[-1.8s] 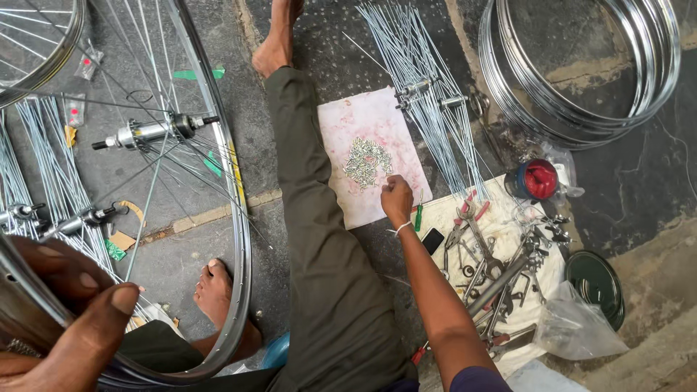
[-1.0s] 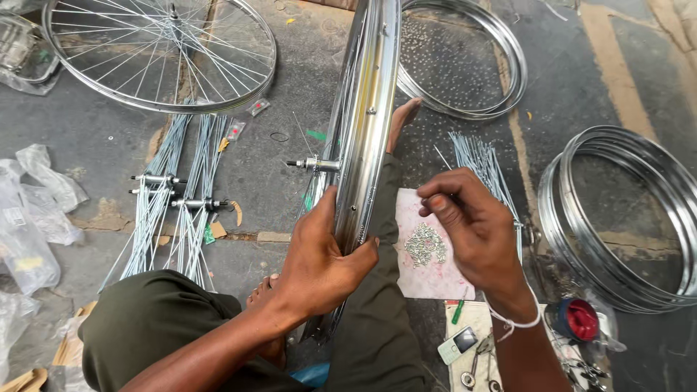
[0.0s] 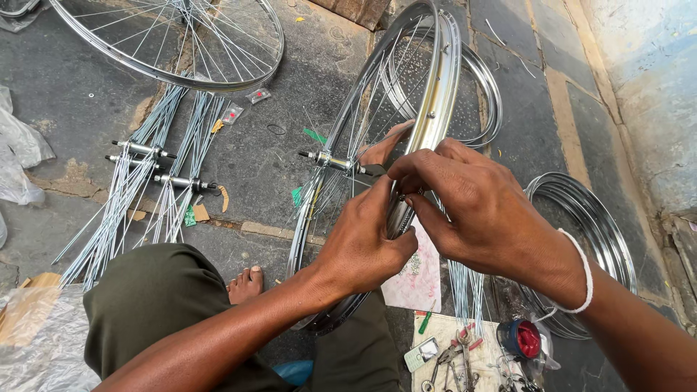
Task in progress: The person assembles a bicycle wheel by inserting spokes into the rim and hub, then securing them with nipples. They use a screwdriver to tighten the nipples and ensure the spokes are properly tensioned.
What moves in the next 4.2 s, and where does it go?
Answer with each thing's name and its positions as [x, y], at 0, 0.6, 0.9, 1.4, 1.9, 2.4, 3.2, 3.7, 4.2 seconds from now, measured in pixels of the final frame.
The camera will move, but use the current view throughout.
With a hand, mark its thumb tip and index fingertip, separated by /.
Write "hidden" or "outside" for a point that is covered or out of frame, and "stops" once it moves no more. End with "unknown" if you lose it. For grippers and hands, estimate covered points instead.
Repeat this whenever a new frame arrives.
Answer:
partly spoked chrome bicycle wheel: [359, 166] [364, 157] [384, 161] [390, 154] [415, 150] [410, 155] [406, 152] [412, 135] [407, 139]
small silver spoke nipple: [400, 197] hidden hidden hidden [330, 191] [315, 193] [348, 173] [369, 159] [367, 170]
left hand: [408, 236]/[404, 187] [400, 198]/[404, 142] [409, 182]/[416, 144] [381, 174]/[370, 142] [356, 175]/[346, 144] [345, 179]/[333, 149] [343, 177]/[329, 146] [318, 161]/[299, 148] [287, 162]/[279, 161]
right hand: [415, 198]/[401, 177] [400, 170]/[405, 156] [404, 150]/[420, 144] [353, 181]/[324, 174] [347, 185]/[328, 180] [334, 186]/[313, 188] [372, 170]/[359, 155] [404, 72]/[395, 70] [401, 77]/[391, 76]

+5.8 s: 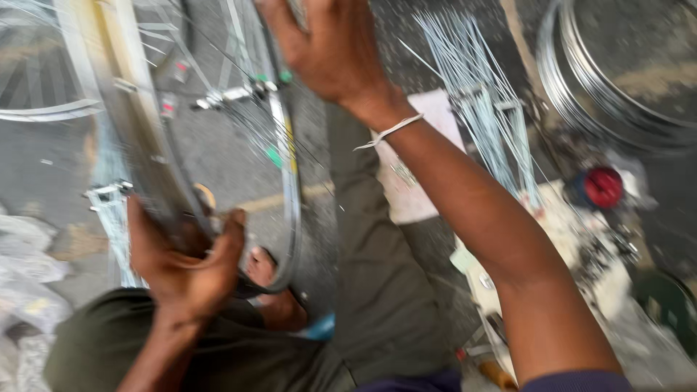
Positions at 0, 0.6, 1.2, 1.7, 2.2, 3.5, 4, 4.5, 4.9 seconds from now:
partly spoked chrome bicycle wheel: [218, 98] [262, 119] [206, 162] [168, 189] [170, 188] [226, 141] [241, 147] [253, 152] [210, 153]
round metal spoke key: hidden hidden hidden hidden hidden hidden [498, 262] [489, 256] [188, 253]
small silver spoke nipple: hidden hidden [343, 151] [185, 265] hidden [143, 265] hidden hidden hidden
left hand: [241, 214]/[173, 192] [261, 246]/[215, 217] [278, 242]/[250, 223] [263, 255]/[237, 209] [227, 248]/[225, 220] [122, 270]/[118, 237] unknown

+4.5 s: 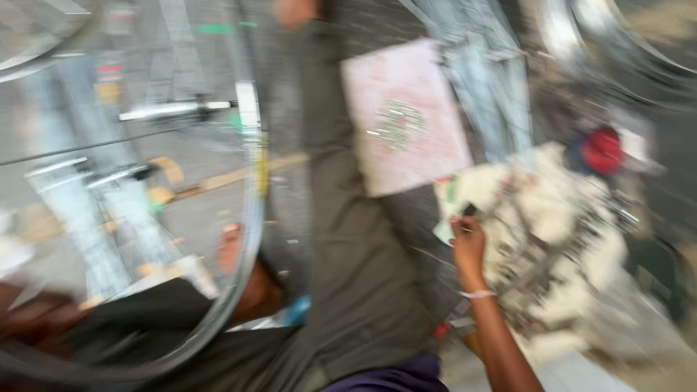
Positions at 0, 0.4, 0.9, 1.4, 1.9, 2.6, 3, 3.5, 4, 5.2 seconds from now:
partly spoked chrome bicycle wheel: [153, 112] [64, 114] [53, 120] [80, 121] [106, 121] [101, 110] [107, 111] [93, 106] [81, 116] [115, 112]
round metal spoke key: [462, 225] [52, 256] outside outside outside outside outside outside outside [6, 281]
left hand: outside/[20, 238] outside outside outside outside outside outside outside outside outside
right hand: [452, 214]/[452, 219] [67, 296]/[58, 241] outside outside [22, 337]/[2, 305] [11, 317]/outside [14, 326]/outside [7, 306]/outside [4, 333]/outside [10, 300]/outside

